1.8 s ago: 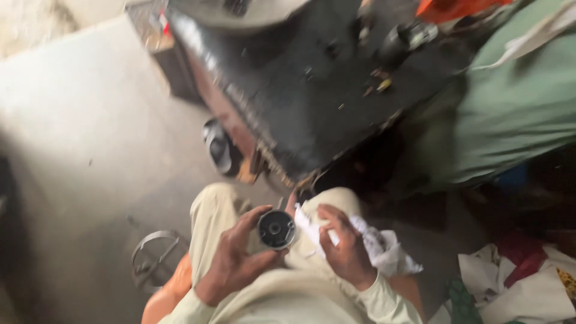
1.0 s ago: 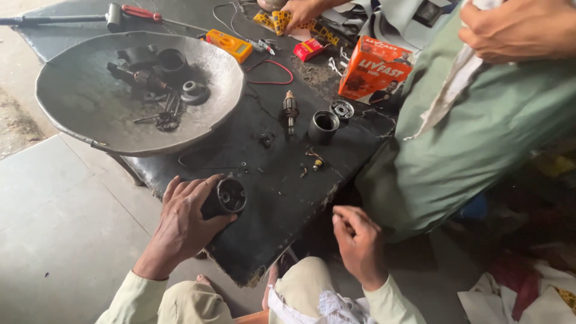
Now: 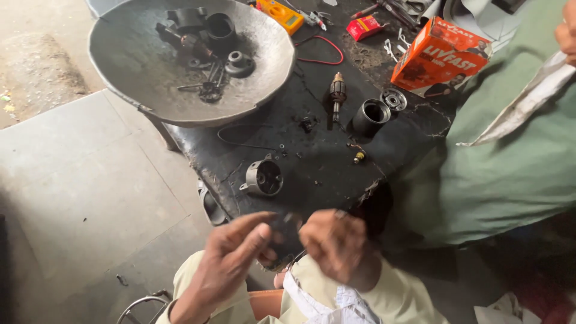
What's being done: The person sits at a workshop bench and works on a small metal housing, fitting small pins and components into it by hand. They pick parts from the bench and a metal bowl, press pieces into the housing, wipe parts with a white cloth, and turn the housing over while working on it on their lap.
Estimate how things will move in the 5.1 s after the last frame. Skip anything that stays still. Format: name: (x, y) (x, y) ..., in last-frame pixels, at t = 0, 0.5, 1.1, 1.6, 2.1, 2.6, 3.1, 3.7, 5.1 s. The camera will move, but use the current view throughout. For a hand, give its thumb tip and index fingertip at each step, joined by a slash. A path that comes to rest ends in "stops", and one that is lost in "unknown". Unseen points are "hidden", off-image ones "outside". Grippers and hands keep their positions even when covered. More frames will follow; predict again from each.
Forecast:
round metal housing with tabs: (264, 178) (264, 178) (264, 178) (264, 178) (264, 178) (264, 178) (264, 178) (264, 178) (247, 175)
small carbon brush with wire lead: (292, 219) (271, 213) (270, 198) (270, 197) (273, 199) (283, 200) (278, 201) hidden (277, 205)
left hand: (266, 230)/(278, 219) (270, 224)/(271, 210) (265, 205)/(267, 196) (263, 205)/(265, 195) (267, 209)/(269, 199) (276, 212)/(277, 204) (273, 213)/(274, 206) (276, 213)/(277, 203) (252, 199)/(237, 152)
right hand: (303, 238)/(307, 229) (313, 185)/(318, 181) (315, 185)/(317, 184) (310, 187)/(306, 184) (302, 192)/(295, 184) (298, 193)/(295, 186) (290, 153)/(290, 147) (271, 143)/(273, 140) (279, 139)/(285, 139)

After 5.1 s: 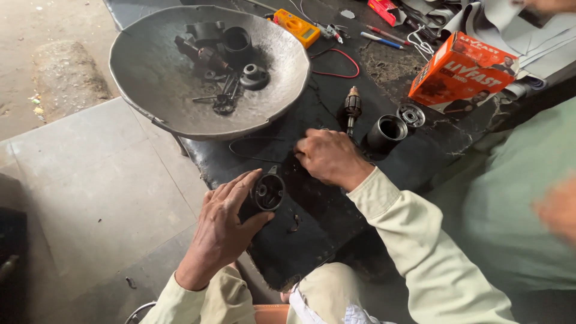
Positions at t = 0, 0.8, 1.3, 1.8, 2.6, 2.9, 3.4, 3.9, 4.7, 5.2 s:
small carbon brush with wire lead: (295, 221) (295, 221) (300, 231) (309, 225) (304, 224) (303, 222) (301, 216) (303, 212) (290, 224) (294, 228)
left hand: (270, 219)/(256, 169) (245, 231)/(244, 220) (297, 246)/(293, 237) (292, 236)/(291, 232) (296, 235)/(297, 231) (297, 236)/(295, 232) (294, 226)/(291, 228) (299, 228)/(299, 223) (290, 246)/(284, 238) (282, 239)/(294, 239)
right hand: (299, 154)/(304, 154) (324, 169)/(327, 175) (309, 238)/(306, 235) (320, 229)/(314, 223) (312, 230)/(306, 222) (310, 230)/(305, 222) (306, 225)/(303, 222) (308, 220)/(305, 214) (317, 223)/(317, 216) (322, 253)/(317, 243)

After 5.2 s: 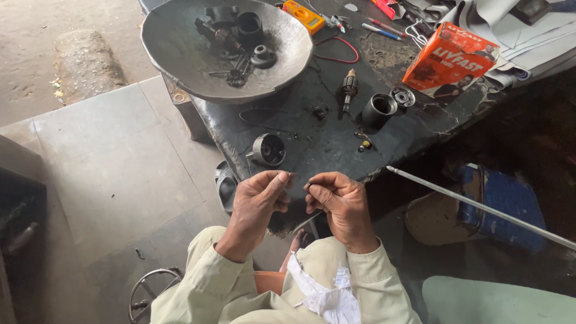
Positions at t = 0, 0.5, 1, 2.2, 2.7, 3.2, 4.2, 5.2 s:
round metal housing with tabs: (268, 149) (268, 149) (268, 149) (263, 180) (248, 253) (241, 271) (241, 270) (241, 266)
small carbon brush with wire lead: (292, 176) (301, 182) (300, 183) (308, 167) (308, 166) (294, 162) (254, 252) (259, 262)
left hand: (282, 176)/(292, 180) (288, 181)/(297, 181) (291, 184)/(299, 183) (266, 203)/(252, 159) (254, 279)/(240, 234) (236, 296)/(244, 251) (234, 298)/(246, 251) (236, 292)/(246, 245)
right hand: (315, 188)/(312, 182) (314, 184)/(309, 178) (312, 184)/(307, 180) (317, 163)/(314, 159) (316, 162)/(316, 159) (300, 156)/(301, 153) (261, 243)/(258, 237) (263, 261)/(262, 257)

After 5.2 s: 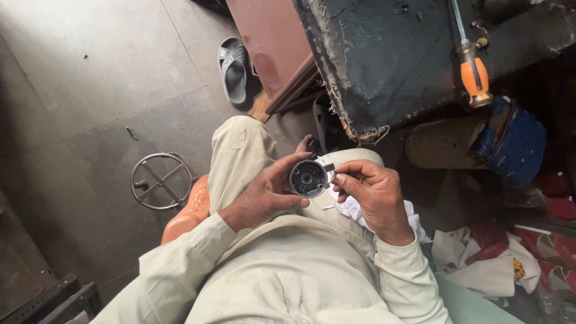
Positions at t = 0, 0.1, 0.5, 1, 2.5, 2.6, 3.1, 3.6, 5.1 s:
small carbon brush with wire lead: (332, 178) (332, 178) (334, 174) (335, 181) (311, 185) (310, 184) hidden hidden hidden
left hand: (306, 205)/(312, 158) (306, 205)/(313, 158) (306, 205)/(313, 156) (309, 208)/(317, 158) (307, 206)/(311, 159) (306, 205)/(310, 161) (309, 197)/(304, 159) (310, 197)/(301, 161) (305, 195)/(303, 155)
right hand: (340, 178)/(335, 173) (341, 178)/(335, 173) (343, 175)/(337, 172) (345, 180)/(341, 176) (318, 185)/(316, 180) (316, 184)/(315, 178) (314, 184)/(315, 177) (313, 181)/(315, 172) (316, 179)/(319, 171)

